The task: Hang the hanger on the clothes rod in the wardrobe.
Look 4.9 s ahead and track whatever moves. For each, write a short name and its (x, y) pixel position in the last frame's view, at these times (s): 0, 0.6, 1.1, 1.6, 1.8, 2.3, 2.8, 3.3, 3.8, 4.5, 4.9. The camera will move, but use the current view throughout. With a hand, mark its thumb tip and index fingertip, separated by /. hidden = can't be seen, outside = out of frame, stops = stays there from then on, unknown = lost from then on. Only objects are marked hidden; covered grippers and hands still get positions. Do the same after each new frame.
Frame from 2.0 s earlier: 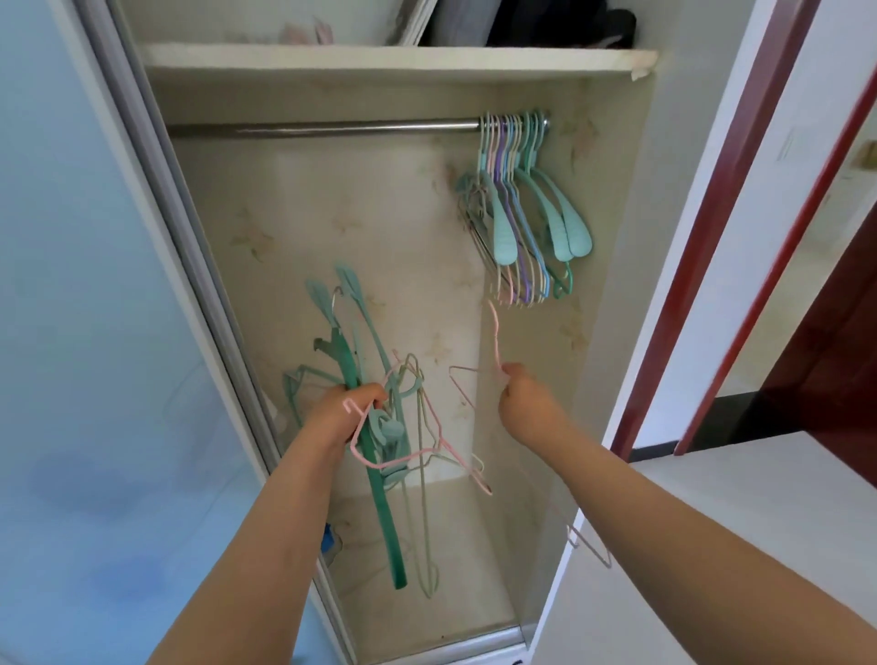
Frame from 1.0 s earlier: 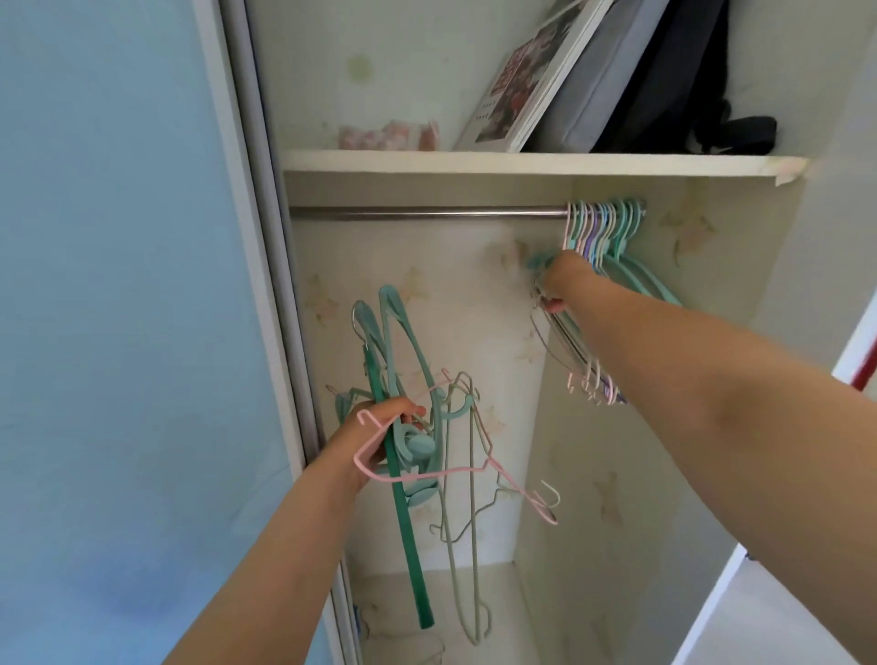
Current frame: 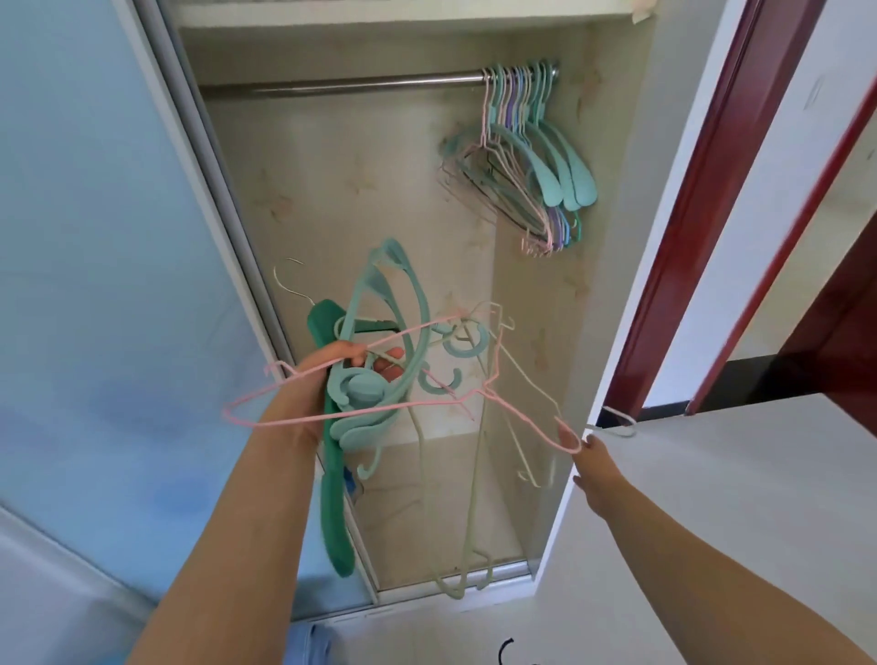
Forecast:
bunch of assorted hangers: (370, 387) (390, 413) (407, 436) (435, 430) (467, 430) (479, 440) (466, 435) (469, 434) (482, 461) (456, 466) (512, 485)
wide mint plastic hanger: hidden hidden hidden hidden hidden hidden hidden hidden (370, 433) (375, 454) (410, 458)
dark green hanger: (333, 432) (358, 472) (382, 509) (436, 484) (466, 479) (476, 483) (451, 478) (466, 476) (472, 494) (437, 507) (481, 510)
thin pink hanger: (404, 381) (422, 401) (439, 419) (461, 401) (491, 404) (500, 413) (492, 412) (499, 420) (540, 460) (591, 456) (542, 443)
right hand: (557, 428)/(557, 433) (664, 413)/(638, 438) (615, 444)/(624, 464) (611, 467)/(630, 502) (612, 454)/(615, 486) (634, 429)/(625, 472) (619, 452)/(611, 479) (561, 389)/(539, 411) (557, 456)/(551, 451) (598, 421)/(581, 405) (526, 446)/(508, 449)

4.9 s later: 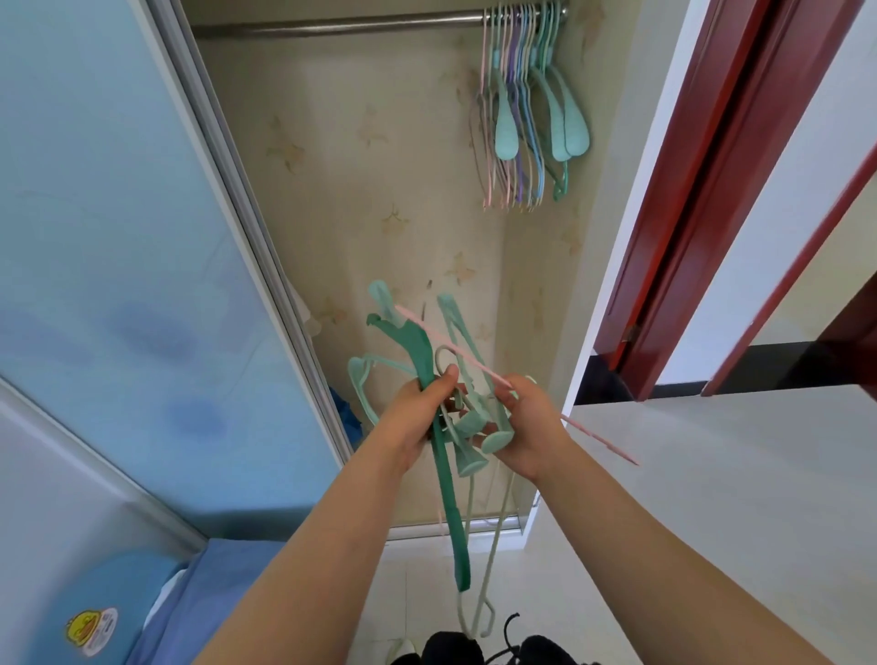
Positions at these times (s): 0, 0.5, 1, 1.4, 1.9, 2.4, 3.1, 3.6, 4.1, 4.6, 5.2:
bunch of assorted hangers: (469, 418) (483, 426) (480, 431) (495, 427) (483, 407) (503, 409) (512, 389) (518, 396) (505, 378) (521, 395) (541, 403)
wide mint plastic hanger: (377, 387) (394, 392) (377, 369) (411, 347) (401, 314) (429, 335) (380, 273) (391, 278) (405, 352) (393, 351) (415, 365)
dark green hanger: (438, 439) (459, 454) (456, 462) (477, 457) (458, 435) (481, 430) (508, 419) (500, 421) (494, 410) (506, 418) (534, 426)
thin pink hanger: (500, 381) (496, 351) (493, 352) (519, 334) (528, 331) (555, 332) (578, 325) (564, 333) (563, 316) (563, 333) (587, 341)
left hand: (458, 365)/(468, 386) (488, 366)/(471, 380) (505, 366)/(485, 395) (505, 367)/(489, 400) (479, 339)/(463, 364) (515, 348)/(478, 347) (420, 308)/(402, 284) (344, 318)/(361, 320) (356, 380)/(364, 386) (385, 403)/(389, 372) (412, 339)/(428, 329)
right hand: (484, 383)/(468, 385) (502, 379)/(454, 396) (496, 371)/(446, 397) (511, 368)/(455, 399) (516, 364)/(459, 372) (542, 360)/(473, 374) (558, 359)/(505, 366) (553, 369)/(509, 378) (550, 354)/(502, 358) (555, 366)/(510, 373) (578, 373)/(531, 381)

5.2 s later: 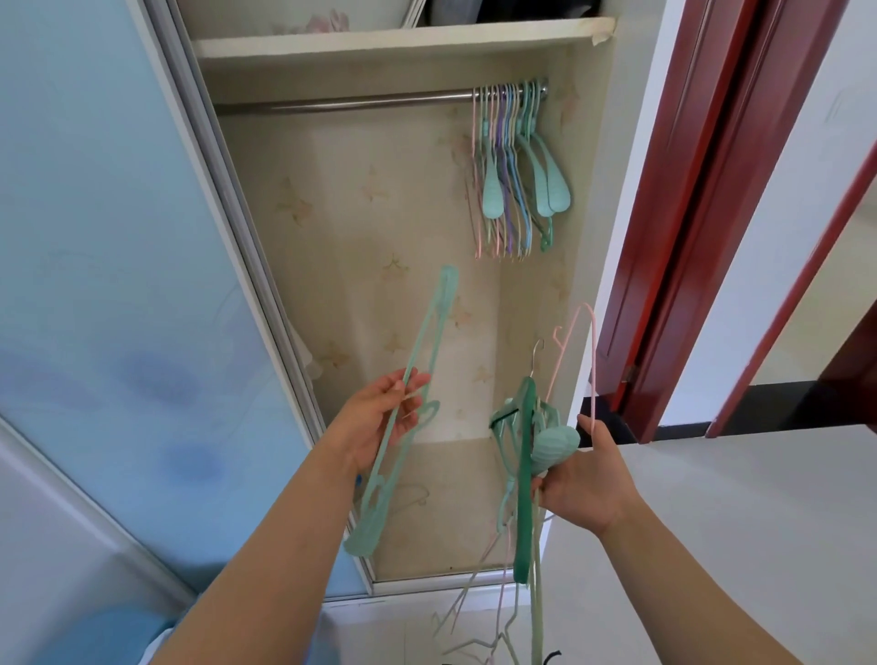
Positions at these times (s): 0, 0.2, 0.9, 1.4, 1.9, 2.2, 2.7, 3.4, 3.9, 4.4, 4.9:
bunch of assorted hangers: (532, 446) (531, 441) (505, 394) (489, 366) (461, 347) (460, 334) (472, 333) (470, 329) (473, 333) (465, 333) (476, 340)
wide mint plastic hanger: (408, 409) (404, 395) (420, 203) (366, 181) (335, 148) (369, 117) (402, 121) (418, 147) (388, 169) (348, 153) (343, 163)
dark green hanger: (525, 469) (523, 467) (502, 413) (487, 381) (462, 359) (461, 342) (472, 343) (473, 335) (474, 339) (467, 337) (477, 343)
thin pink hanger: (573, 384) (567, 380) (541, 339) (531, 319) (500, 301) (502, 284) (515, 288) (512, 284) (514, 290) (506, 289) (517, 300)
left hand: (406, 384)/(421, 373) (419, 380)/(428, 361) (396, 248)/(403, 249) (368, 227)/(372, 235) (356, 201)/(368, 210) (383, 171)/(390, 176) (398, 168)/(405, 172) (410, 189)/(415, 189) (411, 189)/(425, 210) (385, 167)/(398, 180) (372, 181)/(387, 191)
right hand: (566, 416)/(521, 424) (562, 409)/(518, 420) (538, 367)/(497, 377) (525, 342)/(493, 353) (498, 325)/(462, 338) (503, 313)/(460, 321) (512, 317)/(473, 327) (512, 312)/(469, 324) (511, 317)/(470, 329) (501, 316)/(464, 331) (511, 328)/(470, 341)

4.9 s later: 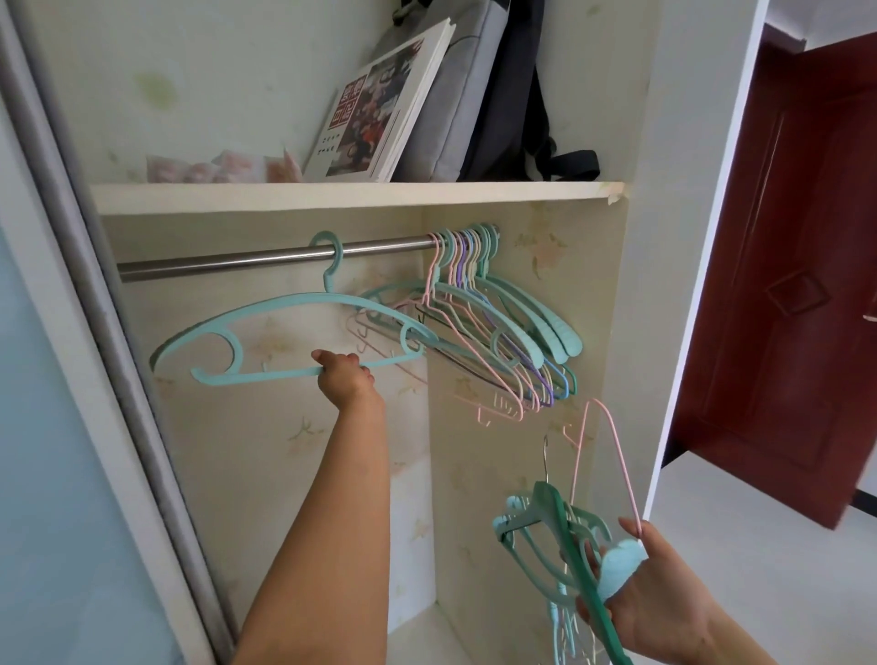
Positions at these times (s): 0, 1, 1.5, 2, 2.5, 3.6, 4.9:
bunch of assorted hangers: (569, 551) (563, 571) (565, 575) (562, 564) (564, 541) (564, 531) (587, 556)
wide mint plastic hanger: (299, 336) (286, 349) (306, 335) (337, 340) (396, 324) (447, 320) (447, 320)
dark green hanger: (573, 555) (571, 580) (574, 585) (568, 573) (574, 561) (573, 567) (368, 335)
thin pink hanger: (603, 480) (596, 493) (595, 495) (590, 488) (596, 469) (584, 448) (622, 471)
left hand: (322, 348)/(350, 358) (267, 369)/(300, 387) (307, 372)/(308, 378) (350, 368)/(348, 363) (371, 338)/(370, 341) (558, 467)/(566, 522) (364, 310)/(364, 307)
right hand: (611, 520)/(563, 556) (604, 535)/(561, 574) (605, 538)/(563, 578) (600, 528)/(563, 565) (602, 505)/(561, 534) (588, 488)/(538, 508) (638, 525)/(572, 540)

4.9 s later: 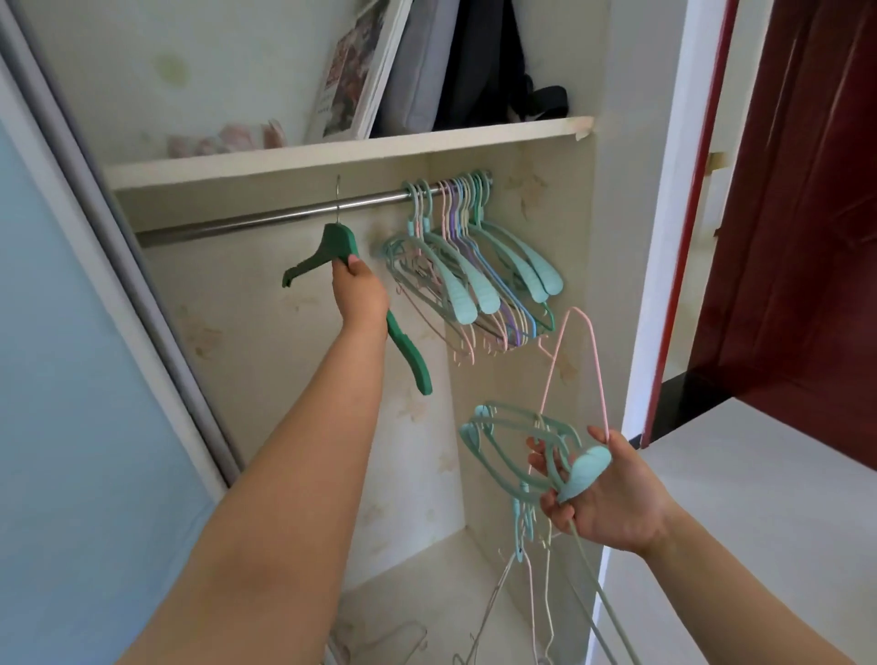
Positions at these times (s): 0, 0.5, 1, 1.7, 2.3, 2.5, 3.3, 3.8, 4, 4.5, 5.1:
bunch of assorted hangers: (537, 459) (556, 439) (562, 450) (567, 551) outside outside outside outside outside outside (539, 656)
dark green hanger: (356, 281) (406, 275) (422, 271) stops
thin pink hanger: (573, 391) (593, 373) (588, 376) (561, 477) (530, 519) (512, 512) (492, 554) (404, 530) (389, 506) (422, 493) (477, 545)
left hand: (353, 260)/(357, 258) (404, 255)/(419, 260) (519, 409)/(529, 418) (584, 449)/(556, 427) (471, 439)/(443, 444) (439, 443)/(411, 450) (423, 489)/(404, 497) (367, 493)/(357, 506) (348, 498)/(338, 517) (345, 504)/(344, 520) (364, 496)/(350, 511)
right hand: (579, 432)/(529, 449) (596, 414)/(547, 431) (593, 413)/(543, 440) (595, 484)/(550, 553) (591, 643)/outside outside outside outside outside outside/(568, 629) (522, 613)/(549, 575)

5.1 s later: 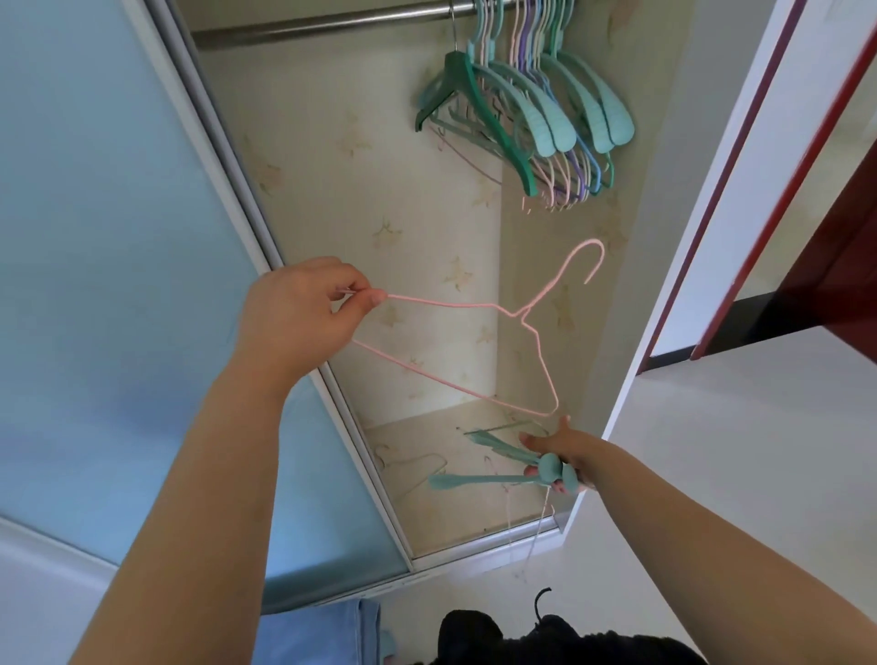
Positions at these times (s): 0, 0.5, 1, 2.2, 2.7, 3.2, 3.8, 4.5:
bunch of assorted hangers: (523, 469) (526, 461) (525, 459) (527, 457) (530, 456) (521, 461) (491, 337) (498, 312)
thin pink hanger: (473, 346) (479, 334) (488, 327) (484, 407) (478, 404) (424, 340) (420, 142) (460, 122)
left hand: (379, 284)/(369, 300) (385, 278)/(364, 295) (386, 268)/(361, 280) (497, 378)/(518, 363) (497, 370)/(519, 354) (431, 303)/(435, 292) (419, 144)/(413, 106) (470, 126)/(471, 103)
right hand: (515, 434)/(548, 418) (536, 432)/(537, 444) (544, 433)/(542, 438) (537, 431)/(538, 425) (535, 435)/(537, 428) (542, 428)/(536, 435) (528, 319)/(523, 328) (536, 284)/(525, 301)

